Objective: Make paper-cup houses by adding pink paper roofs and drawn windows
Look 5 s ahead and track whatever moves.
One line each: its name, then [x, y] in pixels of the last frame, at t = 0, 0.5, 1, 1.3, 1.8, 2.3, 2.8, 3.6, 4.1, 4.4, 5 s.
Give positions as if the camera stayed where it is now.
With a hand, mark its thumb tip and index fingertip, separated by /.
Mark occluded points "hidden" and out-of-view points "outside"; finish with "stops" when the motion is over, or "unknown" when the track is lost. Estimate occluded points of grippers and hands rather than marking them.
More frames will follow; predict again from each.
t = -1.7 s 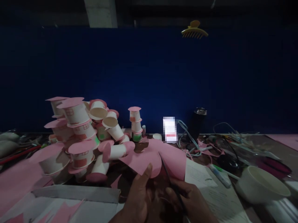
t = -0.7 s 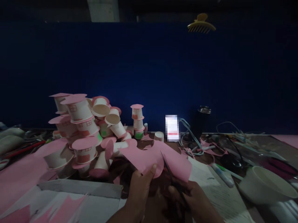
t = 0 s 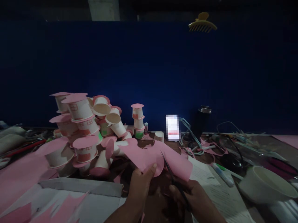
pink paper sheet: [165, 155] [166, 156] [166, 156] [166, 156] [167, 155] [164, 156] [161, 161] [167, 162] [172, 162] stops
left hand: [155, 163]/[155, 165] [156, 163]/[155, 164] [157, 163]/[155, 162] [156, 163]/[155, 162] [154, 162]/[155, 160] [153, 162]/[153, 160] [155, 162]/[155, 166] [159, 166]/[160, 172] [160, 166]/[160, 174] [160, 166]/[161, 173] [159, 166]/[161, 171]
right hand: [168, 186]/[164, 188] [168, 186]/[172, 198] [168, 186]/[171, 197] [168, 186]/[173, 198] [168, 186]/[177, 199] [166, 189]/[160, 188] [167, 188]/[165, 187] [169, 187]/[166, 183] stops

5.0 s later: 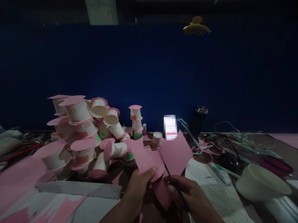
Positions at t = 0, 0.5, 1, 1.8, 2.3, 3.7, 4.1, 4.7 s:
pink paper sheet: [169, 163] [169, 163] [169, 163] [170, 164] [169, 164] [167, 167] [167, 167] [167, 170]
left hand: [157, 167]/[158, 172] [158, 166]/[159, 173] [158, 167]/[159, 170] [156, 166]/[158, 171] [155, 165]/[153, 175] [153, 164]/[152, 174] [152, 163]/[154, 170] [151, 163]/[153, 170]

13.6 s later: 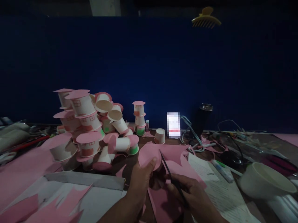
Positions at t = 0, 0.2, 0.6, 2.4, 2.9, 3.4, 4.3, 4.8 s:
left hand: [156, 158]/[156, 162] [159, 159]/[159, 164] [161, 159]/[160, 169] [157, 159]/[157, 161] [160, 161]/[159, 164] [160, 161]/[160, 163] [160, 161]/[159, 167] [162, 161]/[163, 168]
right hand: [166, 185]/[161, 178] [167, 183]/[162, 175] [168, 182]/[163, 173] [170, 183]/[165, 177] [170, 182]/[166, 174] [171, 181]/[166, 171] [169, 182]/[164, 175] [170, 182]/[164, 173]

